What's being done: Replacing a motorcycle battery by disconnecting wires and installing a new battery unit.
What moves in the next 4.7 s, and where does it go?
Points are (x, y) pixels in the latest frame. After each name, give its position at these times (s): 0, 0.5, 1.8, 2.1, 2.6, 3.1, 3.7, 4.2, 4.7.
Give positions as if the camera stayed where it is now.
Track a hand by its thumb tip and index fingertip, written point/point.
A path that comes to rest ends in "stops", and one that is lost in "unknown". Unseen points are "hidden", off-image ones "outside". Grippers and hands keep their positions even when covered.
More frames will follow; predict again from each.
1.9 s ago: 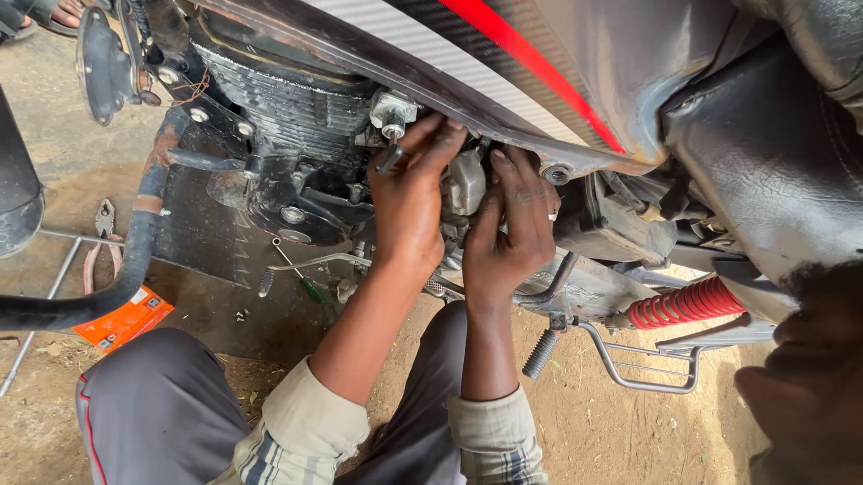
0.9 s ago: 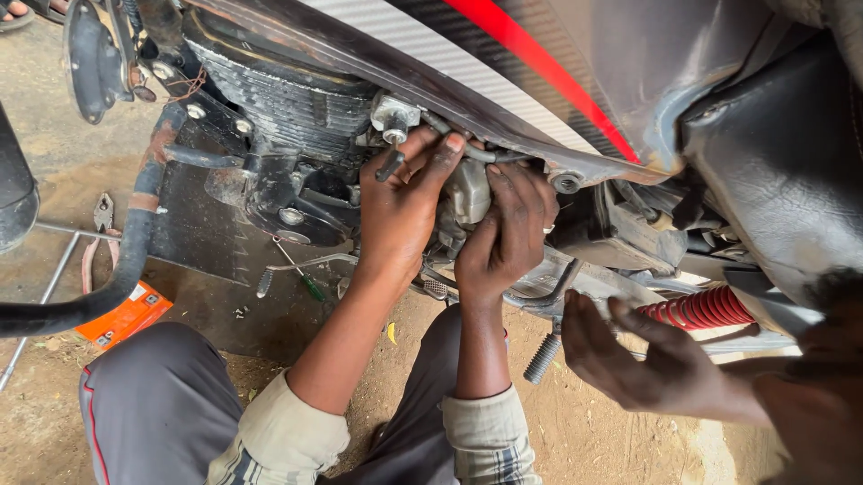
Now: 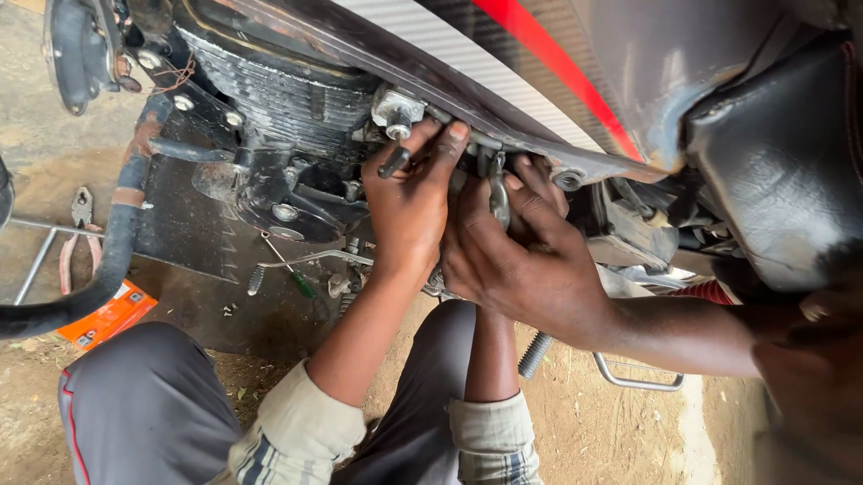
grey-capped starter relay with cable: (496, 199) (505, 187) (497, 216) (490, 213) (503, 212) (511, 212) (520, 210) (525, 226) (525, 226)
grey rubber hose: (479, 140) (472, 138) (498, 225) (527, 228) (560, 195) hidden hidden (471, 199) (487, 198)
left hand: (457, 131)/(460, 124) (459, 127)/(466, 124) (523, 232)/(513, 200) (447, 199)/(461, 179) (473, 197)/(483, 191) (481, 199)/(491, 191) (482, 206)/(504, 199) (470, 210)/(473, 196) (487, 204)/(496, 184)
right hand: (533, 204)/(512, 205) (512, 212)/(503, 180) (554, 234)/(553, 202) (564, 238)/(548, 210) (582, 226)/(585, 216) (568, 233)/(566, 206) (556, 230)/(553, 210) (583, 264)/(582, 249) (594, 309)/(585, 281)

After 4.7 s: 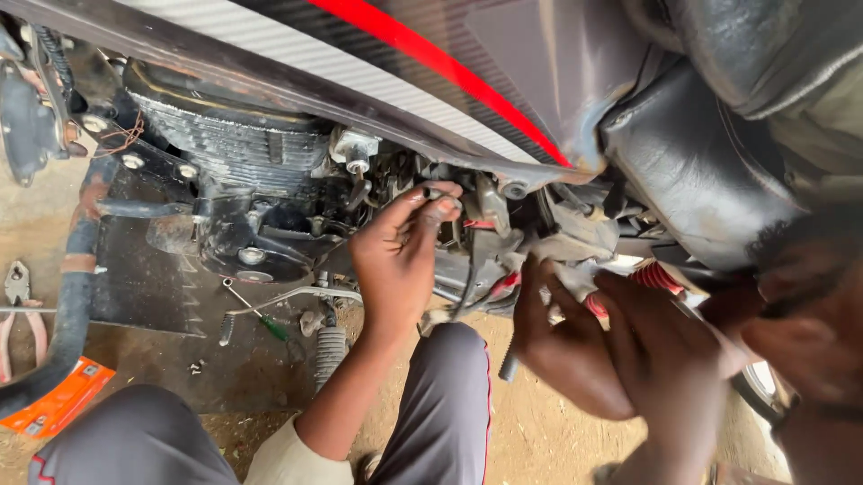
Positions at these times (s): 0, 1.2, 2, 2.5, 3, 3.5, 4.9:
grey-capped starter relay with cable: (487, 222) (492, 212) (480, 209) (479, 210) (482, 211) (488, 211) (477, 208)
grey rubber hose: (440, 198) (423, 161) (436, 159) (431, 156) (417, 145) stops
left hand: (441, 204)/(446, 183) (388, 167)/(386, 155) (404, 148)/(401, 136) (401, 141)/(394, 142) (391, 136)/(387, 140) (442, 170)/(421, 160) (416, 144)/(415, 130)
right hand: (558, 287)/(545, 263) (480, 264)/(488, 249) (461, 268)/(483, 248) (454, 270)/(489, 245) (457, 271)/(483, 244) (452, 273)/(471, 251) (512, 220)/(427, 259)

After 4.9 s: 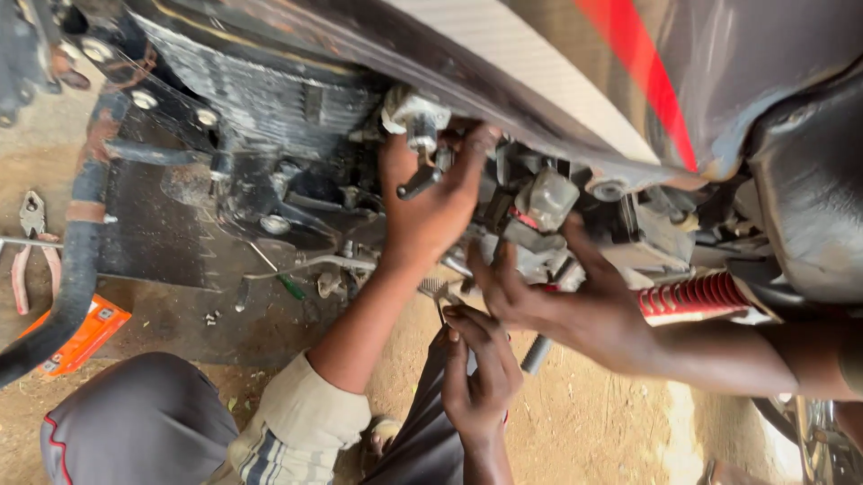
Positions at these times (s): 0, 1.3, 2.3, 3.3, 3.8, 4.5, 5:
grey-capped starter relay with cable: (543, 212) (631, 194) (614, 205) (625, 196) (614, 201) (615, 205) (645, 218)
grey rubber hose: (496, 139) (528, 100) stops
left hand: (489, 132)/(488, 115) (547, 241)/(558, 202) (574, 232)/(564, 205) (585, 227)/(584, 207) (582, 230)/(585, 200) (584, 234)/(585, 205) (611, 249)/(590, 205)
right hand: (580, 228)/(476, 262) (558, 348)/(563, 329) (554, 311)/(608, 255) (570, 302)/(613, 248) (591, 295)/(631, 248) (578, 291)/(633, 246) (626, 279)/(667, 250)

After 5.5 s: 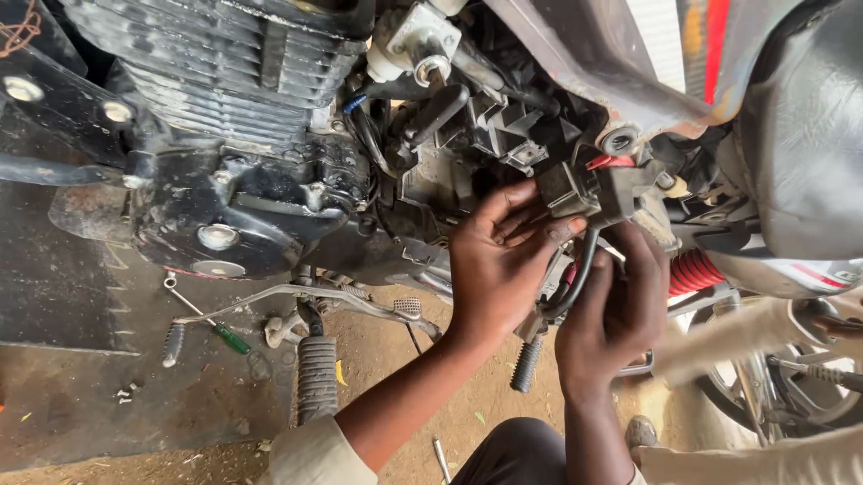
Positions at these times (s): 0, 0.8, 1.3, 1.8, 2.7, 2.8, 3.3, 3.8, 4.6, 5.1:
grey-capped starter relay with cable: (600, 189) (621, 185) (613, 165) (606, 158) (606, 164) (588, 150) (613, 167) (613, 163) (624, 143) (633, 156)
left hand: (569, 224)/(554, 183) (570, 219)/(567, 185) (583, 202)/(541, 154) (570, 197)/(543, 165) (571, 188)/(542, 146) (565, 187)/(537, 144) (558, 201)/(559, 179) (574, 203)/(575, 186) (572, 190)/(545, 157) (589, 188)/(564, 161)
right hand: (608, 253)/(620, 223) (615, 218)/(634, 228) (616, 198)/(640, 216) (603, 176)/(628, 187) (627, 236)/(640, 220) (650, 233)/(681, 218) (658, 215)/(701, 204) (638, 209)/(677, 210) (647, 194)/(704, 177) (638, 192)/(679, 171)

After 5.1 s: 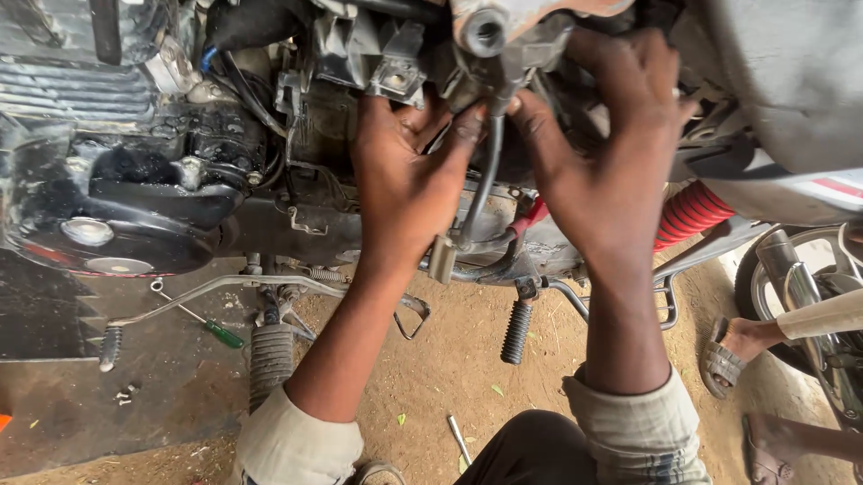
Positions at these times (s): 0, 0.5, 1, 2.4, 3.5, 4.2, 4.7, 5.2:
orange motorcycle battery: (4, 422) (4, 422) (4, 422) outside (362, 203) (377, 186) (383, 202) (416, 199)
grey-capped starter relay with cable: (519, 61) (488, 36) hidden (527, 82) stops
left hand: (474, 116)/(435, 88) (438, 131)/(399, 97) (225, 296)/(241, 281) outside/(189, 458) (403, 292)/(415, 150) (407, 248)/(355, 130) (354, 269)/(331, 181) (384, 241)/(338, 141)
right hand: (514, 105)/(562, 63) (519, 91)/(545, 59) (463, 298)/(464, 243) (357, 308)/(360, 270) (392, 280)/(440, 216) (425, 253)/(448, 198) (435, 258)/(452, 206) (457, 237)/(475, 196)

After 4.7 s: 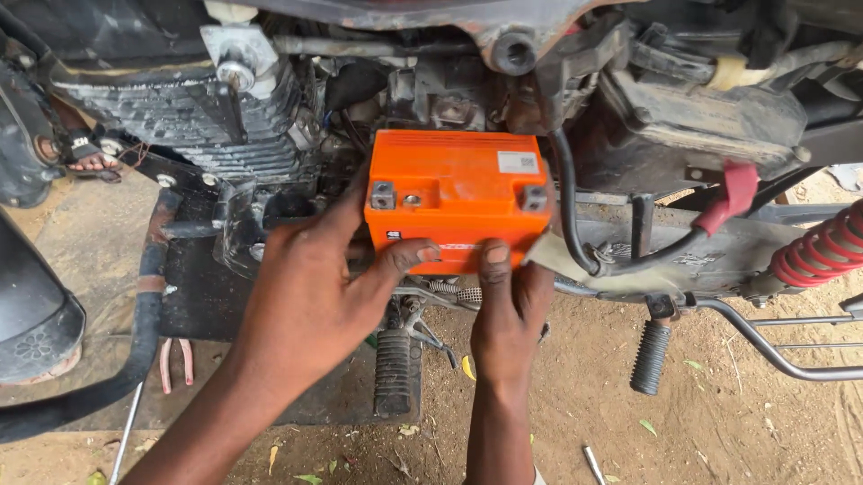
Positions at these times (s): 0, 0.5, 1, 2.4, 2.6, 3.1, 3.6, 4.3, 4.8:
orange motorcycle battery: (458, 199) (474, 194) (447, 186) (362, 159) (335, 163) (279, 188) (259, 194) (258, 178) (262, 177)
left hand: (412, 250)/(396, 176) (436, 226)/(401, 143) (426, 258)/(364, 147) (389, 214)/(341, 147) (379, 214)/(337, 148) (385, 235)/(328, 161) (379, 226)/(325, 157) (395, 226)/(328, 149) (403, 222)/(355, 122)
right hand: (494, 247)/(525, 202) (508, 225)/(539, 188) (462, 246)/(522, 190) (467, 197)/(466, 139) (526, 212)/(428, 198) (501, 210)/(442, 205) (500, 210)/(459, 200) (456, 185)/(418, 194) (404, 199)/(358, 192)

